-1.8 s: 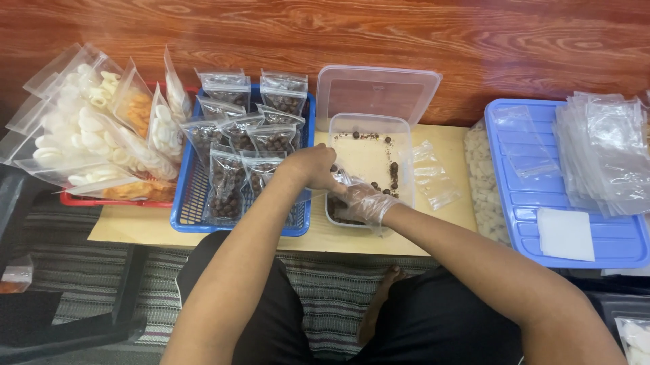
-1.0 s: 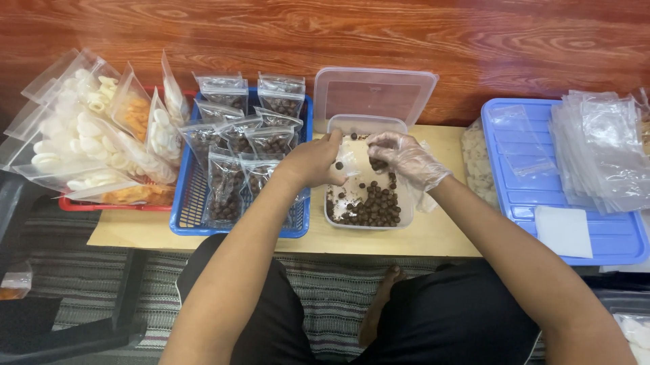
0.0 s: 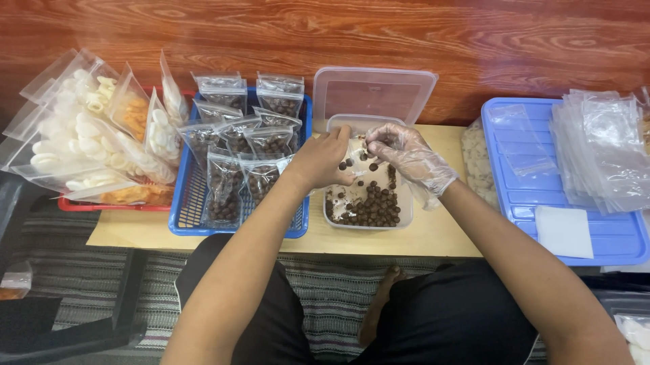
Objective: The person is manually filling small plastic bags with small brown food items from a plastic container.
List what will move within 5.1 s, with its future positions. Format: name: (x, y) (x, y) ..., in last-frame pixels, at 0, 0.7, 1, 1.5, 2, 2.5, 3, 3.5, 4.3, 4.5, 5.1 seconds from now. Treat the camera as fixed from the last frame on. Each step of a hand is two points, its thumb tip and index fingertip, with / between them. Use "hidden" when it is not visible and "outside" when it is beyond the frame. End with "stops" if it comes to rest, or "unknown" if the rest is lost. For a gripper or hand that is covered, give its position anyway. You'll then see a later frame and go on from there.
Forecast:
right hand: (368, 146)/(366, 137) (369, 149)/(363, 138) (369, 157)/(368, 137) (355, 193)/(367, 182) (328, 219)/(331, 192) (331, 221)/(330, 192) (342, 204)/(340, 198) (375, 150)/(377, 142) (375, 140)/(368, 133) (376, 147)/(368, 137) (378, 137)/(377, 130)

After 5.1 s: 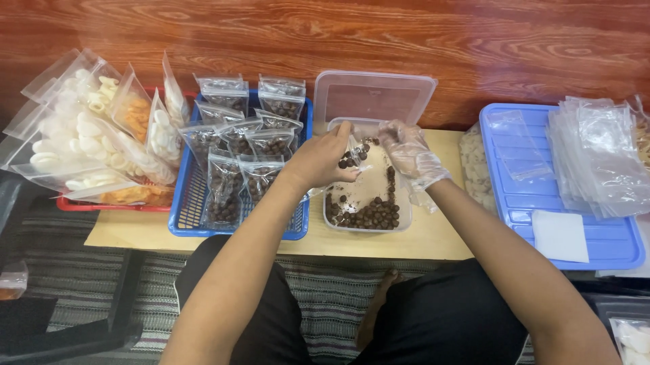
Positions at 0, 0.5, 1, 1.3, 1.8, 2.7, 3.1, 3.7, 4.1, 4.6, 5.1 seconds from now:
left hand: (355, 179)/(350, 139) (347, 181)/(339, 139) (347, 180)/(340, 140) (347, 181)/(339, 137) (349, 181)/(339, 139) (348, 173)/(343, 135) (350, 175)/(347, 137) (362, 177)/(358, 137) (361, 177)/(356, 138) (365, 177)/(362, 136) (372, 168)/(364, 131)
right hand: (378, 140)/(376, 133) (360, 156)/(365, 143) (338, 187)/(341, 165) (334, 205)/(336, 177) (333, 235)/(329, 188) (330, 207)/(330, 194) (354, 174)/(353, 165) (367, 154)/(370, 134) (374, 153)/(373, 136) (366, 153)/(366, 141) (386, 172)/(353, 153)

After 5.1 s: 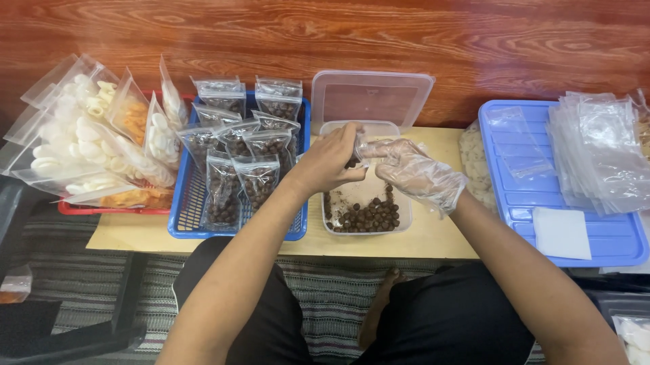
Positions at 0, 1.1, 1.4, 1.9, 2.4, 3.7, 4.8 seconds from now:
right hand: (384, 173)/(351, 154) (373, 208)/(361, 204) (332, 228)/(336, 200) (341, 215)/(334, 209) (370, 162)/(371, 146) (385, 126)/(383, 120) (319, 208)/(321, 191)

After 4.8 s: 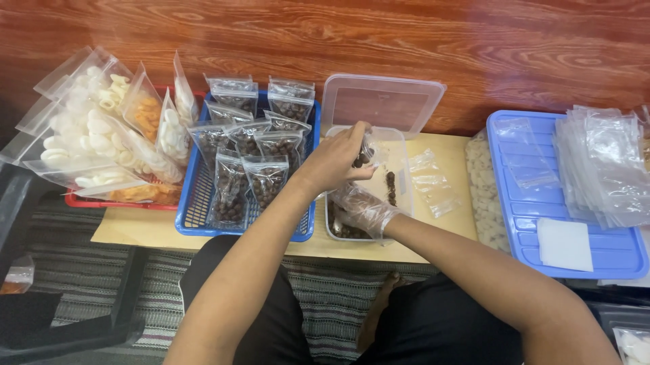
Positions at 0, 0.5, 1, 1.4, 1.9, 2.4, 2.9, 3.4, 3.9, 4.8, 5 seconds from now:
small clear zip bag: (363, 154) (366, 154) (372, 156) (370, 150) (365, 148) (360, 155) (318, 158) (305, 168) (283, 144) stops
small clear zip bag: (433, 182) (433, 182) (433, 182) (433, 182) (433, 182) (433, 182) (433, 182) (433, 182) (430, 179) (438, 110) (414, 121)
left hand: (375, 169)/(369, 134) (382, 173)/(375, 133) (381, 181)/(380, 128) (352, 180)/(367, 127) (347, 177)/(365, 122) (375, 173)/(370, 119) (335, 189)/(331, 137) (323, 213)/(320, 152) (342, 190)/(330, 142) (348, 150)/(343, 132) (354, 156)/(352, 122)
right hand: (327, 209)/(328, 193) (373, 169)/(368, 154) (382, 142)/(382, 145) (400, 130)/(399, 137) (396, 126)/(395, 134) (374, 134)/(372, 139) (365, 135)/(356, 155) (384, 145)/(381, 148) (414, 155)/(424, 141) (453, 115)/(454, 103) (429, 119)/(441, 109)

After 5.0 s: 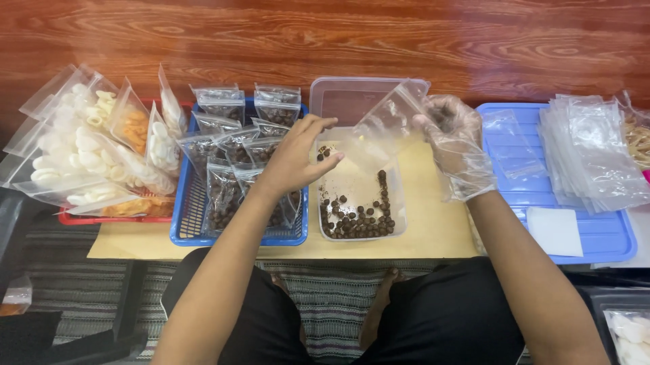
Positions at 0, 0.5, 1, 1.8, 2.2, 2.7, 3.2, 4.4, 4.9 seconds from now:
small clear zip bag: (386, 126) (363, 143) (356, 145) (351, 142) (353, 141) (352, 142) (352, 143) (366, 146) (348, 136)
left hand: (341, 158)/(338, 124) (383, 179)/(363, 103) (371, 171)/(368, 118) (369, 176)/(361, 121) (370, 150)/(365, 118) (367, 159)/(368, 121) (369, 153)/(369, 121) (354, 154)/(363, 122) (355, 149)/(341, 112)
right hand: (414, 116)/(425, 106) (369, 145)/(373, 135) (366, 134)/(367, 127) (359, 140)/(363, 128) (356, 139)/(362, 129) (359, 136)/(365, 127) (360, 138)/(365, 125) (350, 159)/(356, 128) (358, 145)/(358, 132)

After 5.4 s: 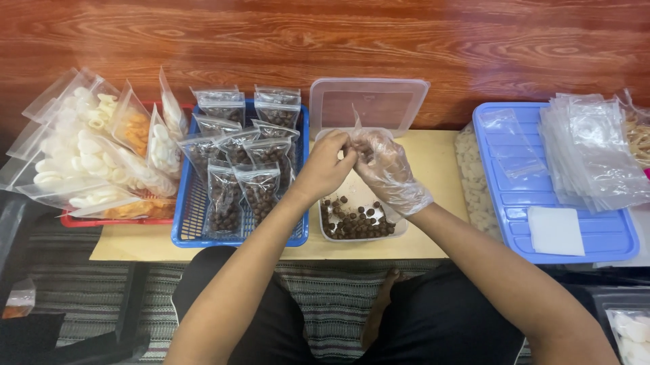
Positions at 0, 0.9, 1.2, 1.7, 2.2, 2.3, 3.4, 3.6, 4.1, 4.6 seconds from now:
small clear zip bag: (353, 134) (350, 144) (349, 143) (351, 142) (365, 145) (367, 147) (362, 150) (362, 152) (360, 156) (360, 157)
left hand: (354, 149)/(346, 158) (350, 156)/(340, 171) (350, 153)/(342, 170) (359, 161)/(350, 171) (373, 164)/(361, 152) (371, 176)/(373, 138) (379, 169)/(379, 124) (377, 175)/(378, 131) (372, 177)/(373, 137) (368, 184)/(369, 127)
right hand: (350, 151)/(349, 139) (361, 147)/(364, 145) (353, 157)/(359, 151) (364, 158)/(359, 159) (379, 158)/(375, 152) (380, 157)/(373, 145) (328, 229)/(327, 214) (337, 221)/(335, 212) (374, 153)/(368, 146) (375, 139)/(364, 143)

